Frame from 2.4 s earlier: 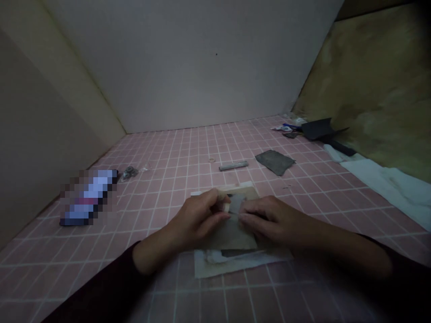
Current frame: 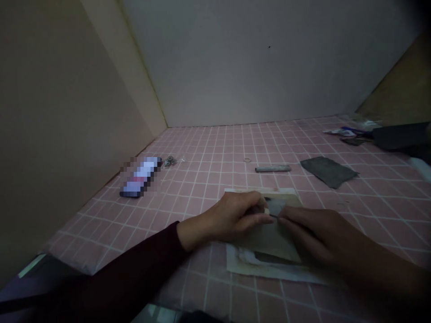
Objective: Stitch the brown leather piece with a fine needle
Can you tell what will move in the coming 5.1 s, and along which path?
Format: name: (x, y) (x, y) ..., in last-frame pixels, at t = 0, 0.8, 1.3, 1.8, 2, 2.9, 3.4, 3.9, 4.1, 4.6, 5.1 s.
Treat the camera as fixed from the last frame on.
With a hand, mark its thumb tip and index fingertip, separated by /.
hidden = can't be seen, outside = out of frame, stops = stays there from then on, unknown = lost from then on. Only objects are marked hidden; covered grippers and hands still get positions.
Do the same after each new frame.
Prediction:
left hand: (273, 222)/(266, 216) (273, 221)/(269, 213) (272, 219)/(269, 211) (272, 222)/(269, 215) (270, 215)/(261, 216) (273, 213)/(268, 206) (269, 203)/(269, 203) (272, 211)/(270, 210) (271, 215)/(269, 207) (271, 217)/(269, 210) (268, 216)/(267, 211)
right hand: (282, 225)/(290, 240) (283, 224)/(301, 244) (282, 224)/(298, 245) (285, 227)/(300, 246) (283, 221)/(293, 234) (287, 219)/(300, 235) (294, 220)/(297, 231) (294, 223)/(294, 228) (292, 224)/(297, 235) (286, 223)/(299, 239) (283, 221)/(298, 239)

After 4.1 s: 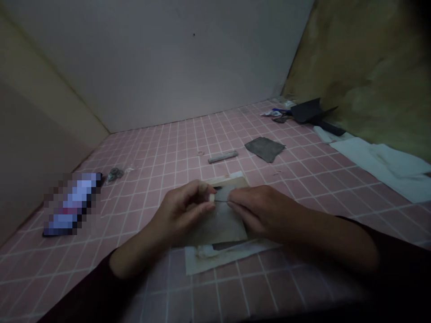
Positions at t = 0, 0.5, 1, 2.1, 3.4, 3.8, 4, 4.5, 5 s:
left hand: (216, 206)/(215, 198) (215, 208)/(214, 202) (213, 208)/(213, 202) (215, 208)/(214, 203) (215, 206)/(211, 207) (215, 207)/(212, 203) (214, 204)/(210, 205) (216, 206)/(212, 206) (215, 204)/(212, 202)
right hand: (237, 208)/(242, 216) (230, 209)/(242, 219) (228, 208)/(242, 220) (227, 211)/(243, 224) (230, 207)/(237, 215) stops

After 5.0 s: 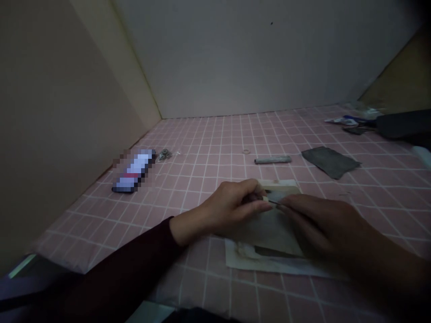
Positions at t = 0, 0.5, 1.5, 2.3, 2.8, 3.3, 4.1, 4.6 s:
right hand: (285, 213)/(288, 224) (282, 213)/(287, 224) (284, 214)/(286, 222) (283, 215)/(301, 234) (292, 213)/(289, 219) (286, 213)/(301, 231) (286, 213)/(300, 229) (286, 214)/(297, 229)

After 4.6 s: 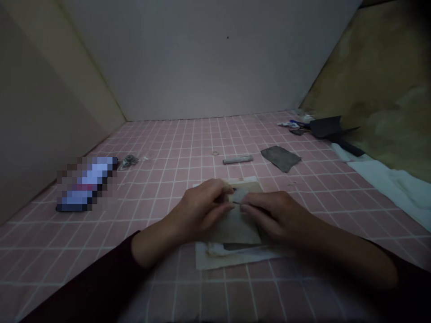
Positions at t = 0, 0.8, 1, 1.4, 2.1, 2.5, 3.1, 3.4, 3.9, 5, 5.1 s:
right hand: (247, 209)/(256, 221) (250, 207)/(252, 215) (247, 209)/(256, 221) (249, 207)/(252, 215) (248, 207)/(260, 222) (250, 208)/(251, 215) (249, 207)/(254, 217) (251, 207)/(251, 214) (251, 208)/(250, 214) (250, 208)/(248, 214) (247, 210)/(255, 223)

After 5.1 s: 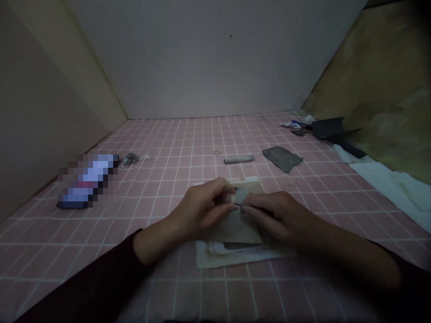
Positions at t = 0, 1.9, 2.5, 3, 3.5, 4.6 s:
right hand: (248, 210)/(257, 223) (252, 209)/(246, 212) (249, 210)/(252, 219) (250, 209)/(253, 219) (249, 209)/(253, 219) (248, 211)/(259, 224)

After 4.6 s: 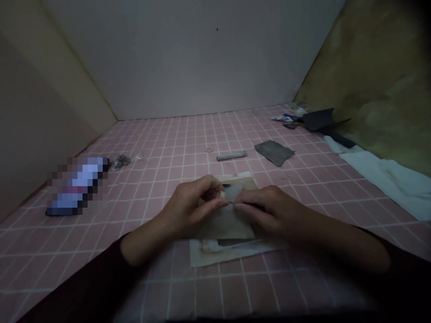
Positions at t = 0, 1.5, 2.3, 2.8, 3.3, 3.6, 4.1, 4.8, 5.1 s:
right hand: (239, 207)/(251, 219) (239, 206)/(248, 218) (241, 204)/(241, 211) (241, 203)/(242, 211) (241, 203)/(241, 210) (242, 203)/(248, 215) (240, 202)/(245, 213) (244, 204)/(240, 208) (241, 202)/(245, 213)

